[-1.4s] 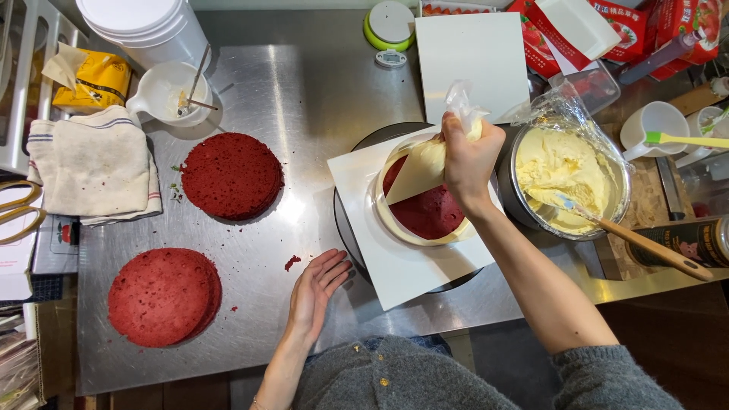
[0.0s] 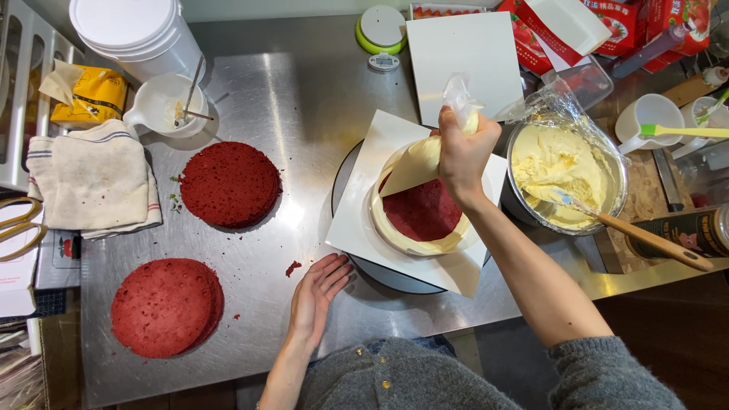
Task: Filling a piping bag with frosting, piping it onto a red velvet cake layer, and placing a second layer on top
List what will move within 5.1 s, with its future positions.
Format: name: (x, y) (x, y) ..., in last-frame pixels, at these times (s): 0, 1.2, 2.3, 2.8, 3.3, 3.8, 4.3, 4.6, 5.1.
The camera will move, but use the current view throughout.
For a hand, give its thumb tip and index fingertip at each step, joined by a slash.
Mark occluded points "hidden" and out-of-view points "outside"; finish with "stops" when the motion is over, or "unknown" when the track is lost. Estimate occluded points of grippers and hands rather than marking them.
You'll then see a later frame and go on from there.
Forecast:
piping bag of cream frosting: (428, 157) (443, 141) (468, 128) (480, 133) (531, 124) (547, 176) (559, 111) (529, 126) (489, 147)
left hand: (319, 268)/(337, 255) (318, 266)/(335, 253) (316, 260)/(338, 249) (346, 280)/(363, 271) (450, 194)/(423, 136) outside outside (639, 205)/(627, 140) (345, 196)/(329, 178)
right hand: (445, 107)/(442, 129) (463, 91)/(463, 111) (472, 86)/(482, 108) (479, 94)/(493, 116) (519, 108)/(524, 78) (574, 79)/(569, 161) (590, 72)/outside (528, 101)/(526, 76) (470, 116)/(470, 139)

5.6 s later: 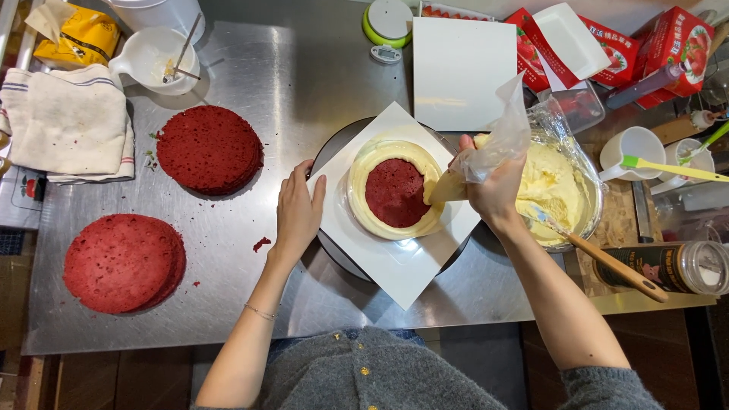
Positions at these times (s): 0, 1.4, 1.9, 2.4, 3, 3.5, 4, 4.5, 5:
piping bag of cream frosting: (469, 171) (438, 131) (438, 175) (403, 148) (442, 157) (413, 147) (420, 156) (453, 154) (533, 291)
left hand: (323, 176)/(312, 163) (322, 177)/(313, 162) (322, 176)/(312, 161) (322, 176)/(313, 162) (323, 174)/(314, 160) (324, 174)/(314, 160) (324, 172)/(316, 158) (293, 211)/(276, 196) (319, 238)/(311, 225)
right hand: (460, 140)/(472, 133) (431, 96)/(435, 131) (432, 138)/(437, 169) (394, 119)/(399, 152) (432, 127)/(440, 162) (401, 120)/(411, 150) (406, 129)/(419, 159) (456, 114)/(454, 141) (521, 293)/(533, 286)

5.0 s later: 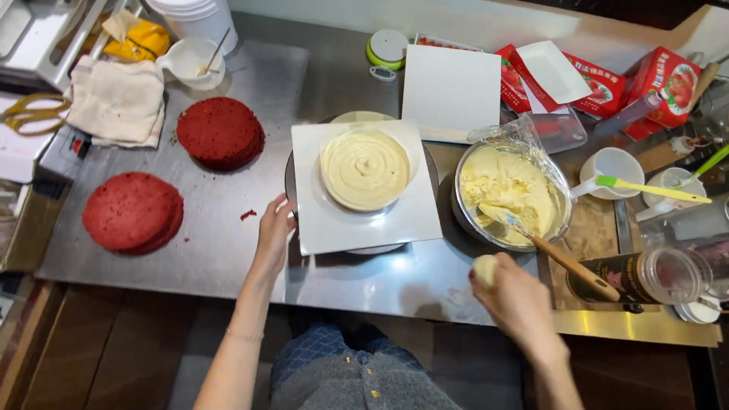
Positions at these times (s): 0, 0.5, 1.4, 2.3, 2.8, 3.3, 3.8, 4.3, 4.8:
piping bag of cream frosting: (485, 271) (449, 231) (446, 256) stops
round red velvet cake layer: (130, 211) (130, 211) (146, 209) (139, 217) (131, 216) (127, 216) (88, 214) (112, 119) (148, 121)
left hand: (291, 201)/(290, 195) (285, 182)/(284, 175) (124, 202)/(114, 202) (182, 195)/(175, 182) (159, 213)/(170, 182) (143, 209)/(164, 188) (89, 205)/(118, 186) (96, 118)/(108, 111) (73, 91)/(111, 104)
right hand: (471, 270)/(484, 266) (428, 239)/(443, 229) (185, 215)/(199, 211) (158, 253)/(187, 244) (143, 236)/(183, 219) (147, 231)/(177, 210) (119, 226)/(162, 208) (133, 126)/(175, 129) (152, 86)/(194, 95)

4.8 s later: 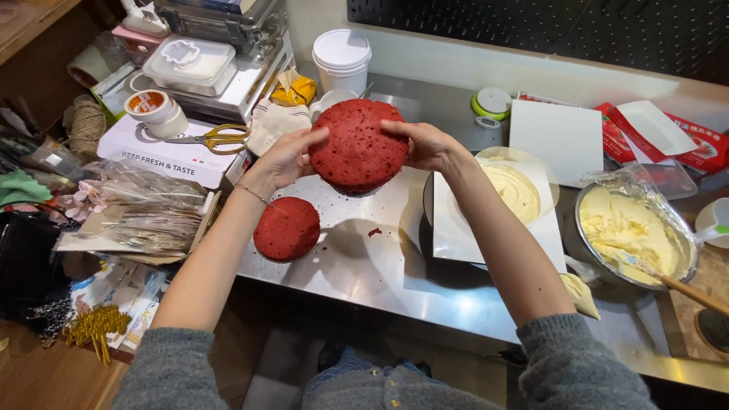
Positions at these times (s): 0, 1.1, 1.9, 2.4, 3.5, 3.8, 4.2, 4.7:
round red velvet cake layer: (358, 143) (527, 173) (517, 177) (515, 178) (505, 185) (502, 186) stops
left hand: (323, 119)/(324, 131) (500, 159)/(481, 153) (489, 167)/(471, 161) (489, 170)/(474, 159) (490, 190)/(478, 173) (485, 188)/(475, 178) (504, 202)/(505, 183) (509, 217)/(522, 191)
right hand: (381, 118)/(384, 128) (555, 179)/(566, 174) (548, 176)/(559, 167) (550, 181)/(558, 164) (534, 193)/(542, 188) (532, 195)/(540, 192) (566, 168)/(560, 163) (572, 191)/(566, 182)

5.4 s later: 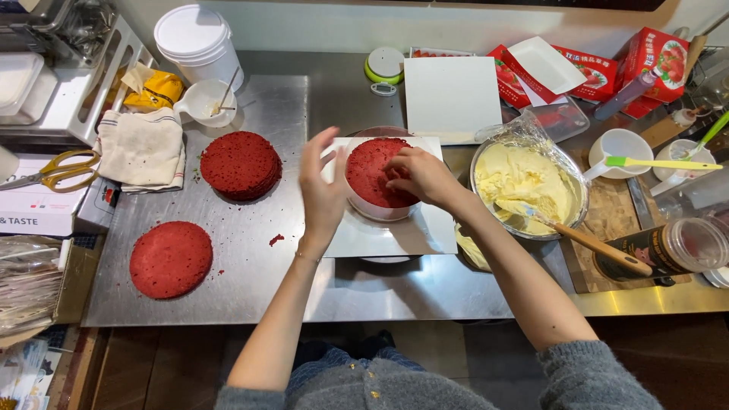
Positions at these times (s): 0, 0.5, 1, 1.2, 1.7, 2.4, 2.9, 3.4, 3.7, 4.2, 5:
clear plastic cake collar: (384, 178) (387, 177) (389, 179) (388, 183) (394, 193) (395, 192) (395, 195) (392, 183) stops
left hand: (358, 162)/(350, 142) (334, 160)/(344, 152) (376, 132)/(383, 127) (377, 139)/(385, 140) (382, 142)/(388, 147) (378, 145)/(387, 149) (380, 144)/(386, 148) (377, 126)/(381, 134) (369, 125)/(382, 132) stops
right hand: (389, 189)/(386, 175) (461, 147)/(438, 143) (422, 121)/(409, 122) (404, 125)/(398, 126) (400, 150)/(398, 151) (390, 144)/(398, 150) (393, 145)/(398, 151) (385, 132)/(393, 141) (409, 121)/(397, 133) (420, 129)/(397, 141) (401, 133)/(395, 140)

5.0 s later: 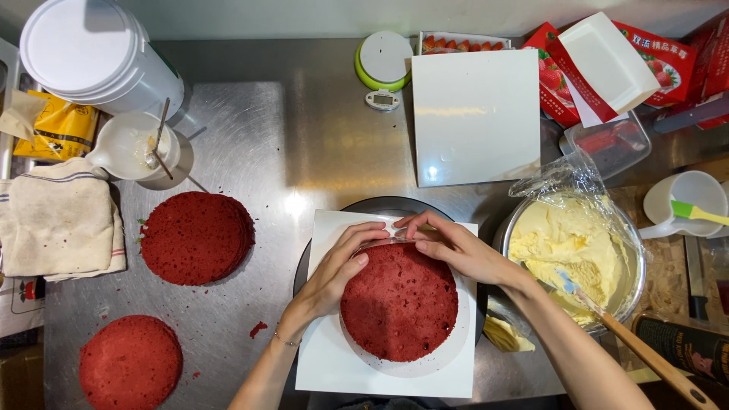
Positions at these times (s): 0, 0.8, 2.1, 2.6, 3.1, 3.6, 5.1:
left hand: (366, 256)/(389, 231) (382, 241)/(373, 241) (417, 310)/(400, 246) (368, 331)/(331, 284) (397, 301)/(371, 256) (329, 382)/(305, 339) (466, 329)/(429, 294)
right hand: (415, 241)/(404, 237) (387, 256)/(393, 235) (447, 266)/(430, 236) (452, 317)/(462, 282) (441, 290)/(450, 245) (434, 299)/(425, 282) outside

